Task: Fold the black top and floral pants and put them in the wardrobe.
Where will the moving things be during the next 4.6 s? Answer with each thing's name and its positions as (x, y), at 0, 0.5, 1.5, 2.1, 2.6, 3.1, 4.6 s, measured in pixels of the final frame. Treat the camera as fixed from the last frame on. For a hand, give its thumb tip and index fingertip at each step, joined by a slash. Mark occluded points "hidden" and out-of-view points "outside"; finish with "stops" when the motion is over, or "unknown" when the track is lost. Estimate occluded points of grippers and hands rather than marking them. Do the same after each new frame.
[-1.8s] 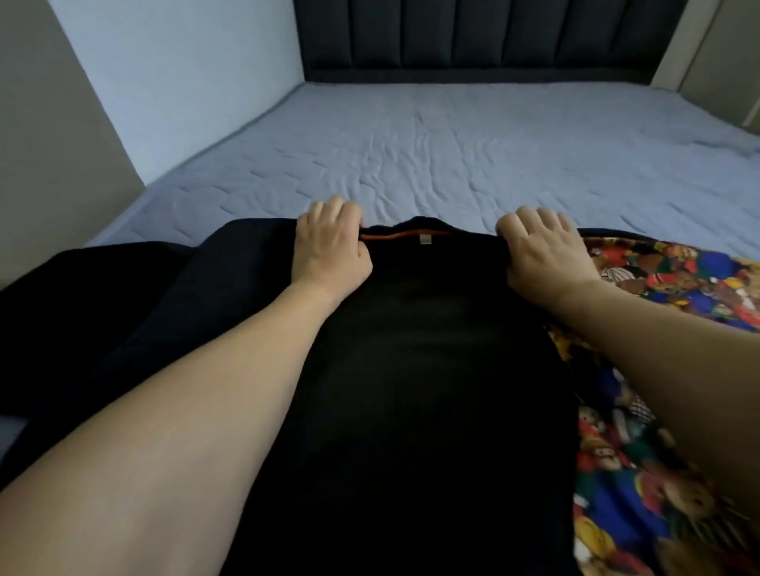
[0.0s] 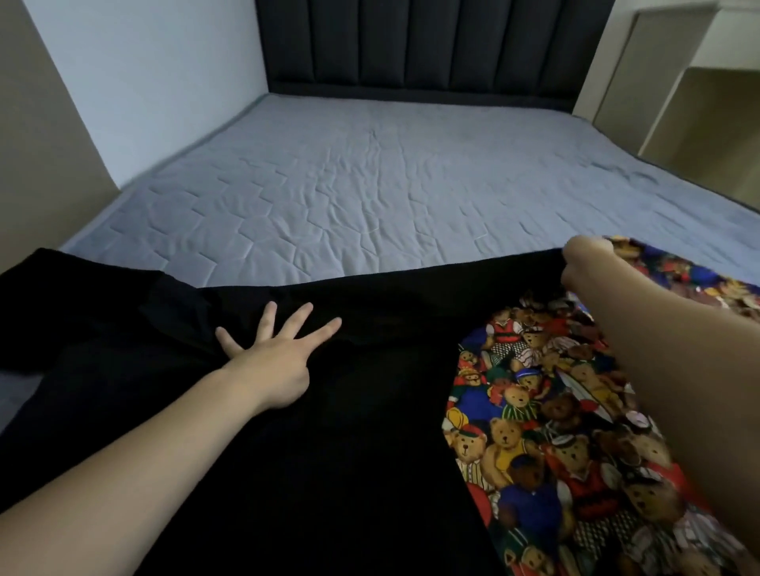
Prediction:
black top with teddy bear print: (374, 428) (335, 443) (237, 439) (218, 454) (309, 467) (317, 419) (386, 481)
left hand: (284, 366)/(340, 316) (302, 361)/(301, 304) (64, 274)/(45, 261) outside (230, 339)/(255, 314) (215, 262)/(229, 259) (510, 354)/(483, 314)
right hand: (561, 244)/(593, 250) (368, 310)/(386, 282) (168, 308)/(186, 272) (190, 281)/(191, 291) (488, 232)/(465, 282) (446, 274)/(442, 279) (746, 294)/(747, 292)

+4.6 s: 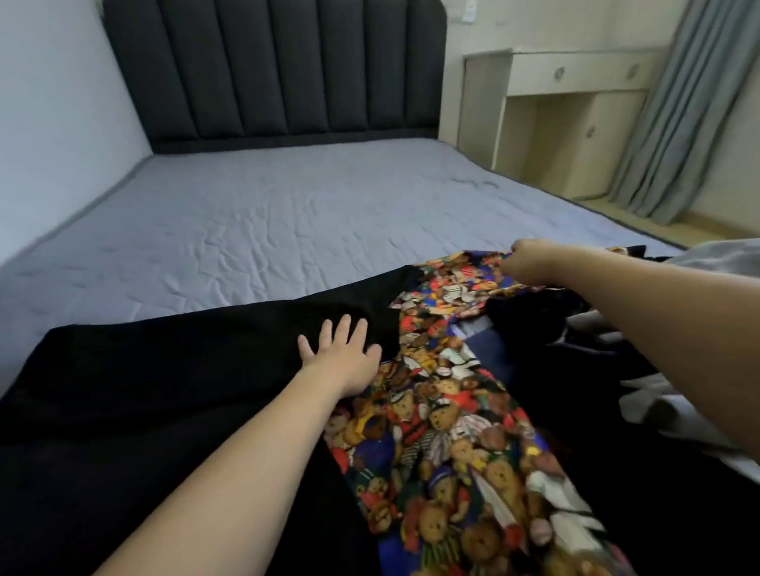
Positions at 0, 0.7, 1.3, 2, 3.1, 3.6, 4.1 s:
black top with teddy bear print: (291, 475) (513, 276) (395, 297) (305, 414) (251, 448) (271, 494) outside
left hand: (375, 344)/(355, 318) (537, 244)/(527, 246) (570, 289)/(549, 281) (208, 223)/(230, 262) (165, 351)/(153, 326) (250, 500)/(251, 437) outside
right hand: (507, 263)/(516, 261) (621, 263)/(631, 269) (645, 249)/(649, 250) (327, 218)/(317, 220) (318, 327)/(344, 298) (352, 399)/(372, 352) outside

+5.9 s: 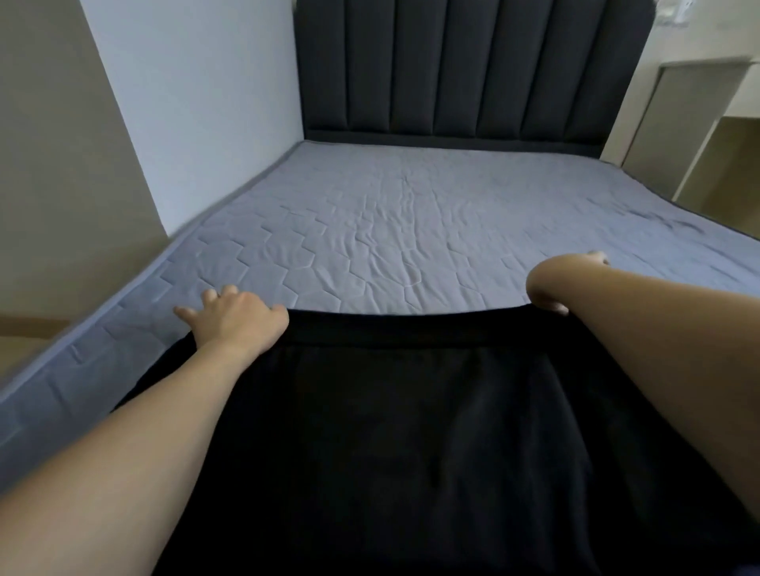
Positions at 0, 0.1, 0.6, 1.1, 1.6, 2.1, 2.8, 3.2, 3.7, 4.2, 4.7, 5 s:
black top with teddy bear print: (410, 439) (412, 436) (397, 433) (392, 435) (244, 385) hidden outside outside (266, 522) (310, 514) (314, 501) (300, 538)
left hand: (265, 308)/(244, 319) (269, 301)/(255, 311) (277, 292)/(257, 296) (239, 339)/(191, 341) (70, 360)/(74, 347) unknown
right hand: (557, 303)/(552, 299) (559, 292)/(563, 284) (471, 306)/(482, 314) (405, 312)/(416, 319) (143, 255)/(178, 256) unknown

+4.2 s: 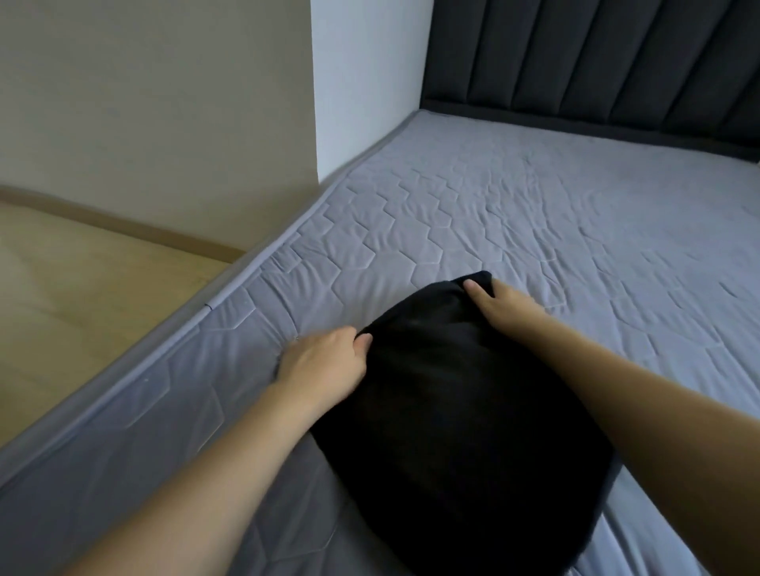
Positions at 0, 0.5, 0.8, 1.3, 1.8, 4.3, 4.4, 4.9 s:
black top with teddy bear print: (463, 428) (477, 416) (462, 443) (466, 463) hidden hidden hidden hidden
left hand: (366, 329)/(353, 351) (524, 437)/(434, 349) (441, 534)/(431, 408) (388, 347)/(360, 369) unknown
right hand: (464, 280)/(475, 291) (464, 301)/(468, 314) (472, 306)/(475, 288) (465, 302)/(479, 322) unknown

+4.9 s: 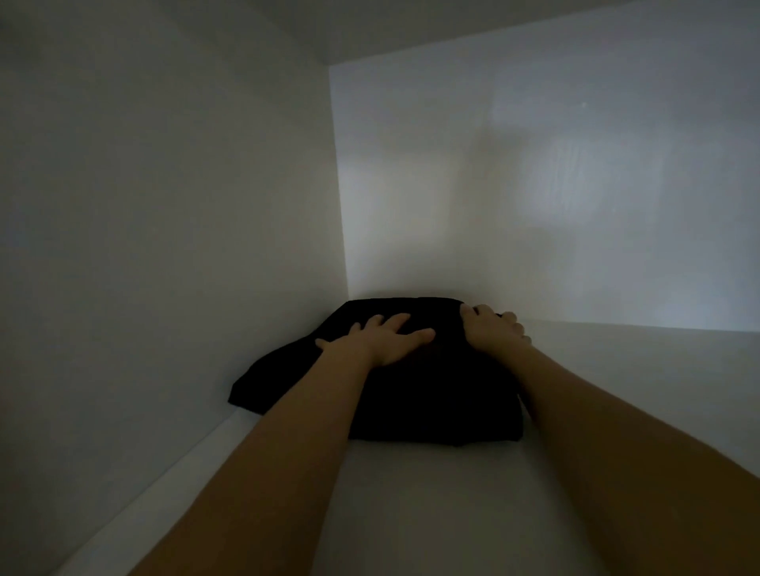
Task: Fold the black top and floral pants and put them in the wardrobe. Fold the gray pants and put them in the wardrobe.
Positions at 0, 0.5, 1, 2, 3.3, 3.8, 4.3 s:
black top with teddy bear print: (398, 374) (403, 351) (347, 341) hidden hidden hidden hidden
left hand: (442, 333)/(408, 313) (438, 317)/(409, 304) (576, 297)/(551, 272) unknown
right hand: (465, 307)/(477, 312) (463, 292)/(496, 305) outside unknown

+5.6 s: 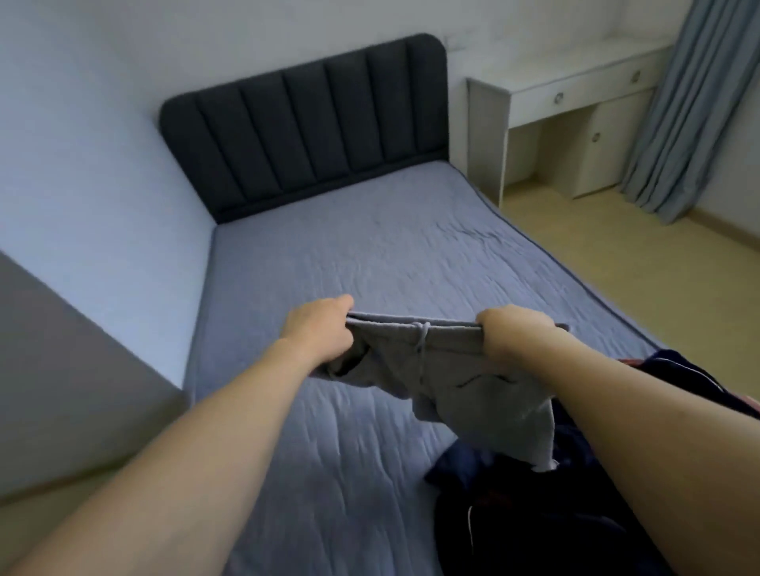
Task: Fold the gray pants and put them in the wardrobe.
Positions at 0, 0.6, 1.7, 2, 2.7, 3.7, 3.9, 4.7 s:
gray drawstring shorts: (457, 380) outside (294, 554) outside (362, 552) (375, 495) (377, 502) (367, 564)
left hand: (334, 328)/(344, 321) outside/(14, 448) (212, 574)/(189, 568) outside outside/(411, 566) (317, 433)/(310, 435) (327, 446)/(311, 445) outside
right hand: (493, 343)/(486, 339) (240, 417)/(233, 413) (236, 467)/(245, 432) (213, 490)/(239, 472) (383, 424)/(382, 431) (372, 397)/(375, 398) (366, 423)/(382, 403) outside/(400, 561)

